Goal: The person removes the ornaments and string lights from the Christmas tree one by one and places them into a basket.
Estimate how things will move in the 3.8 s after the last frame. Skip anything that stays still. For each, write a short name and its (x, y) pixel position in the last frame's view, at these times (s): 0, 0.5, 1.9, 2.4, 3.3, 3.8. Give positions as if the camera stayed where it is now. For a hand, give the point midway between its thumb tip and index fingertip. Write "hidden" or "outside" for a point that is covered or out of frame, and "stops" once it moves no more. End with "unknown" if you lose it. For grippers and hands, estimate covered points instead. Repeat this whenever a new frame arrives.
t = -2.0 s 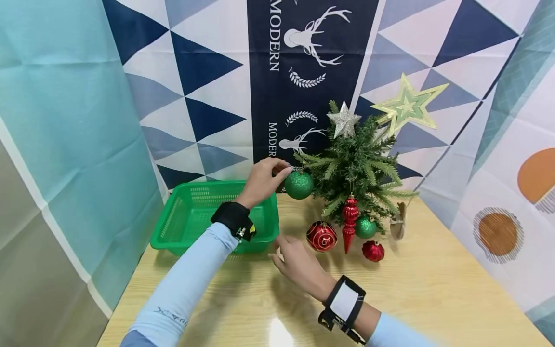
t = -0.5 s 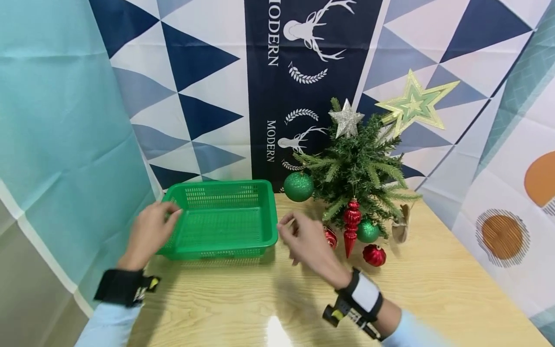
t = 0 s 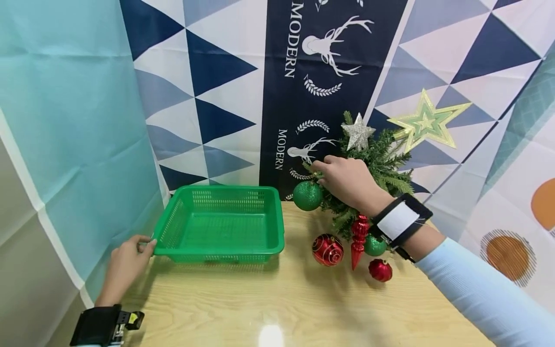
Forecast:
right hand: (324, 174) (325, 165) (325, 160) (330, 175) (342, 233) (350, 211)

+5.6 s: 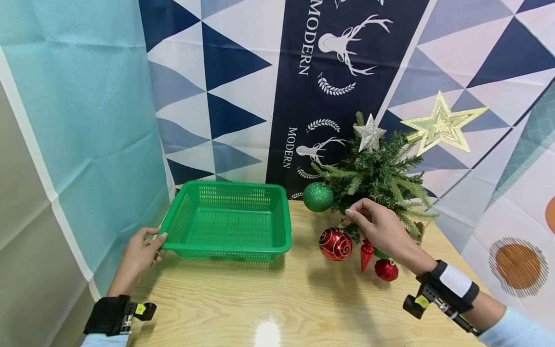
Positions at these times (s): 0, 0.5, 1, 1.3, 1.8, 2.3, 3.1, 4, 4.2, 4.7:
red ball ornament with gold swirls: (336, 244) (345, 245) (336, 244) (325, 241) (313, 237) (305, 236) (291, 229) (284, 230) stops
right hand: (357, 216) (357, 216) (352, 218) (345, 216) (336, 209) (323, 205) (311, 200) (297, 203) stops

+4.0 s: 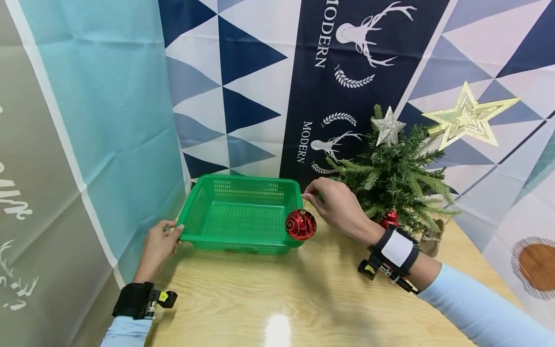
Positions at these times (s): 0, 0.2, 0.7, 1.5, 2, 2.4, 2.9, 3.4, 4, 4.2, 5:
red ball ornament with gold swirls: (301, 225) (301, 230) (298, 227) (286, 225) (286, 228) (283, 232) (276, 233) (228, 226) stops
right hand: (313, 198) (312, 200) (310, 200) (301, 201) (297, 208) (294, 217) (289, 221) (336, 171) (355, 163) (351, 161) (358, 169)

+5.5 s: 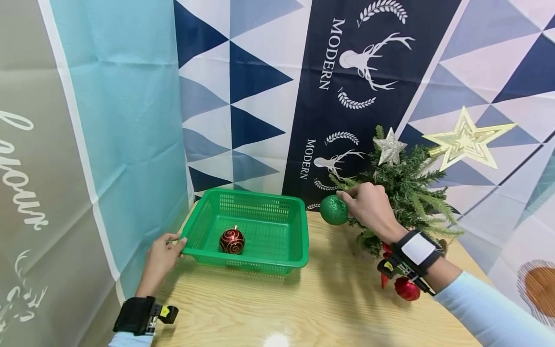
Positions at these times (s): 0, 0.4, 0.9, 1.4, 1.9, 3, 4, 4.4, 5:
large green glitter ball ornament: (334, 209) (334, 209) (334, 209) (334, 201) (338, 197) (328, 206) (323, 220) (321, 223) (317, 228)
right hand: (350, 197) (354, 168) (351, 187) (356, 171) (358, 166) (350, 178) (339, 191) (335, 196) (333, 200)

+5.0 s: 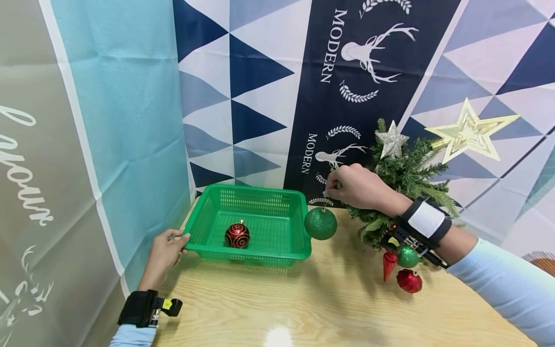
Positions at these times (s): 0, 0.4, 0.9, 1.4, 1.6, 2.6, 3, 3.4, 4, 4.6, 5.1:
large green glitter ball ornament: (320, 223) (309, 223) (307, 225) (301, 228) (300, 228) (293, 238) (288, 237) (282, 237) (276, 235) (269, 232) (271, 234)
right hand: (335, 194) (331, 197) (325, 202) (318, 205) (317, 205) (308, 211) (305, 210) (301, 209) (293, 209) (286, 208) (282, 214)

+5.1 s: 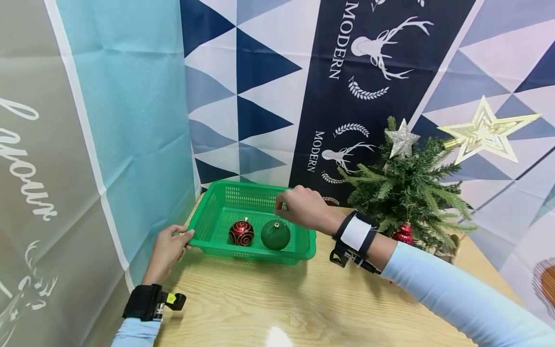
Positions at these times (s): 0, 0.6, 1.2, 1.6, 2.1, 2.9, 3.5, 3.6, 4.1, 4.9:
large green glitter ball ornament: (276, 234) (272, 236) (263, 238) (280, 221) stops
silver glitter star ornament: (402, 139) (402, 139) (402, 139) (402, 139) hidden hidden (394, 112) (395, 111) (379, 128) (353, 145)
right hand: (287, 213) (280, 224) (275, 225) (322, 176) (393, 129) (403, 133) (408, 115) (409, 114) (401, 114) (375, 132)

